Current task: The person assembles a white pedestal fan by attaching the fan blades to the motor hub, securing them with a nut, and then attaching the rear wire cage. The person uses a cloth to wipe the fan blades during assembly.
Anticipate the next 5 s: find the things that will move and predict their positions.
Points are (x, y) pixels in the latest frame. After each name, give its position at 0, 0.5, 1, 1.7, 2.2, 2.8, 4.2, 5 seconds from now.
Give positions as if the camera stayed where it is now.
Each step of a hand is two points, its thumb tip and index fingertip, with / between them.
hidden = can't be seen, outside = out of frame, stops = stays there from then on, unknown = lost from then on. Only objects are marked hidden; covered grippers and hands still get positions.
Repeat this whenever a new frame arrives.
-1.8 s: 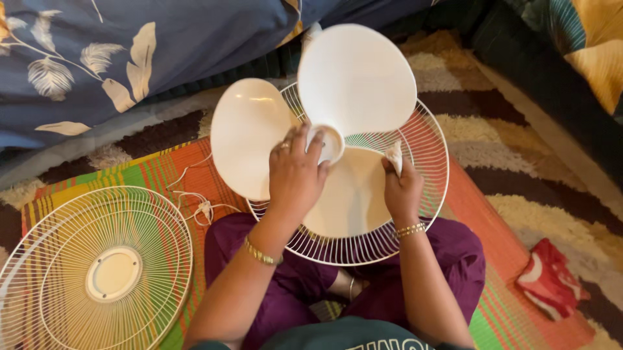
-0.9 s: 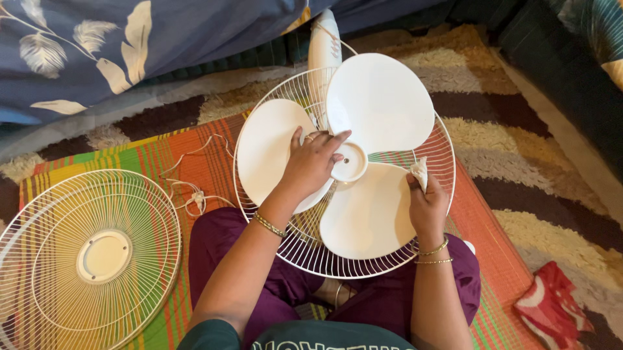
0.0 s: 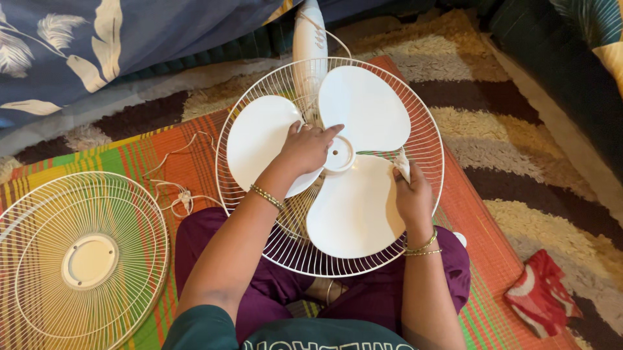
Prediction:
white three-blade fan propeller: (337, 154) (334, 155) (333, 156) (332, 157) (332, 157) (331, 158) (338, 141) (340, 123)
small white wiping cloth: (403, 164) (407, 170) (405, 170) (398, 174) (403, 171) (409, 168) (430, 159) (471, 166)
left hand: (325, 145)/(339, 126) (324, 144)/(338, 122) (323, 145)/(336, 123) (320, 149)/(335, 124) (322, 149)/(333, 126) (321, 148)/(331, 127) (328, 131)/(342, 111) (330, 109)/(337, 100)
right hand: (396, 170)/(396, 166) (402, 173)/(401, 169) (398, 173)/(398, 170) (397, 182)/(389, 172) (398, 173)/(393, 163) (405, 173)/(401, 167) (421, 164)/(414, 158) (466, 164)/(441, 147)

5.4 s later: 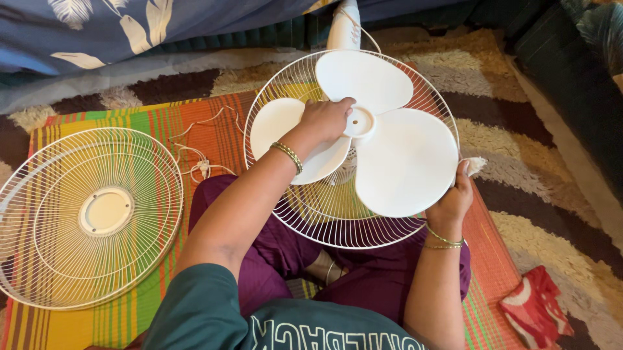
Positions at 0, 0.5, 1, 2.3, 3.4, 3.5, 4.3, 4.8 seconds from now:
white three-blade fan propeller: (356, 122) (352, 131) (345, 139) (340, 139) stops
small white wiping cloth: (474, 166) (471, 170) (454, 174) (400, 113) (409, 114) (410, 117) (372, 156) (415, 147)
white fan body with rear wire cage: (351, 149) (350, 151) (338, 153) stops
left hand: (347, 110)/(353, 103) (344, 121)/(348, 110) (336, 130)/(338, 117) (349, 157)/(335, 113) (350, 167)/(334, 118) (350, 167)/(334, 118) (348, 164)/(334, 117) (302, 117)/(305, 97)
right hand: (468, 162)/(447, 146) (466, 163)/(451, 147) (446, 169)/(443, 158) (405, 128)/(407, 104) (388, 121)/(419, 109) (388, 124)/(422, 114) (373, 168)/(365, 151) (423, 160)/(424, 146)

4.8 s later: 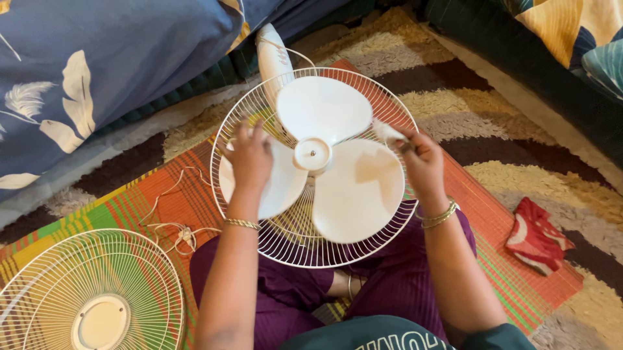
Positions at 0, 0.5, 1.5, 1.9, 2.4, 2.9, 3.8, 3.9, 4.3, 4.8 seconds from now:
small white wiping cloth: (387, 133) (325, 138) (355, 144) (343, 164) (366, 105) (372, 111) (383, 123) (378, 118) (344, 150) (364, 140)
left hand: (271, 144)/(267, 124) (335, 156)/(304, 127) (316, 154)/(306, 132) (315, 153)/(305, 131) (315, 153)/(305, 132) (315, 152)/(307, 132) (314, 153)/(317, 135) (311, 152)/(315, 135) (313, 153)/(324, 139) (313, 150)/(320, 137)
right hand: (399, 143)/(395, 130) (340, 144)/(330, 134) (354, 178)/(363, 140) (356, 194)/(354, 163) (347, 121)/(370, 99) (310, 113)/(322, 107) (383, 106)/(383, 111) (378, 108)/(378, 110) (335, 149)/(341, 150) (356, 135)/(357, 131)

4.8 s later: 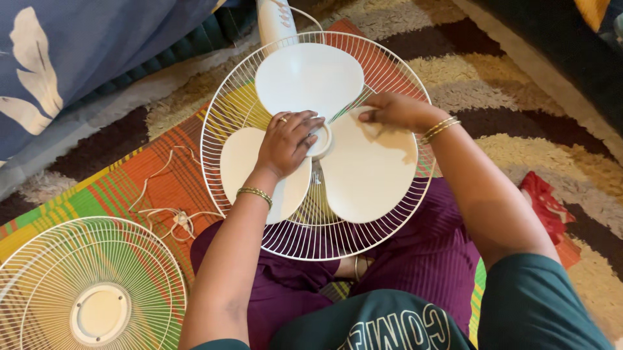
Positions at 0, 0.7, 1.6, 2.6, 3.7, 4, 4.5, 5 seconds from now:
small white wiping cloth: (369, 124) (387, 100) (381, 77) (366, 75) (362, 79) (370, 78) (368, 79) (367, 87)
left hand: (314, 138)/(321, 122) (312, 137)/(309, 115) (319, 150)/(328, 133) (313, 145)/(321, 134) (330, 102)/(321, 101) (315, 98)/(308, 101) (295, 102)/(288, 107) (280, 113)/(269, 110)
right hand: (361, 120)/(361, 114) (389, 89)/(384, 94) (370, 89)/(386, 82) (369, 71)/(364, 68) (366, 76)/(357, 63) (375, 75)/(369, 63) (372, 74)/(370, 67) (370, 83)/(369, 81)

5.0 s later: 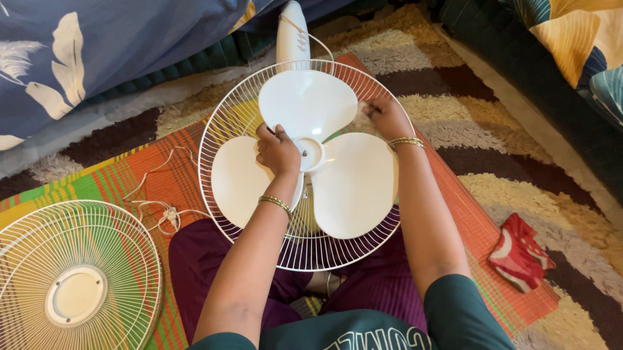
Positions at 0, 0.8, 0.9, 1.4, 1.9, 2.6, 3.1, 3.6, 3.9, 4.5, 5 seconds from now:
small white wiping cloth: (363, 114) (335, 149) (338, 148) (362, 127) (358, 128) (358, 123) (372, 115) (376, 114) (382, 113) (375, 100) (340, 106)
left hand: (279, 128)/(270, 124) (325, 145)/(327, 137) (325, 142)/(325, 139) (319, 134)/(319, 137) (331, 145)/(318, 141) (338, 139)/(322, 143) (337, 136)/(323, 143) (331, 132)/(320, 140) (324, 128)/(314, 137) (319, 130)/(312, 133) (328, 144)/(317, 120)
right hand: (367, 111)/(366, 109) (334, 145)/(334, 139) (338, 143)/(339, 138) (363, 121)/(366, 121) (359, 123)/(359, 118) (360, 116)/(364, 118) (376, 112)/(378, 115) (382, 113)/(383, 111) (389, 112)/(389, 111) (377, 116)/(380, 95) (339, 132)/(344, 106)

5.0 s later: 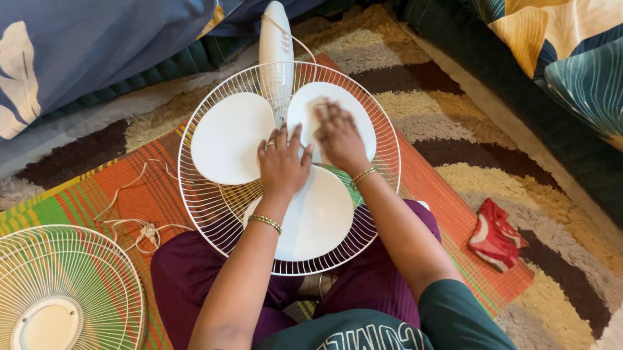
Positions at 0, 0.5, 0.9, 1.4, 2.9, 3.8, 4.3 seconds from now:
small white wiping cloth: (317, 107) (299, 115) (352, 101) (335, 102) (304, 203) (356, 140) (308, 173)
left hand: (309, 146)/(296, 123) (311, 148)/(295, 128) (313, 149)/(297, 129) (313, 171)/(295, 131) (290, 174)/(284, 142) stops
right hand: (318, 133)/(321, 106) (310, 147)/(302, 119) (333, 123)/(351, 98) (323, 129)/(331, 103) (308, 255)/(308, 204) (316, 177)/(341, 133) (301, 221)/(306, 174)

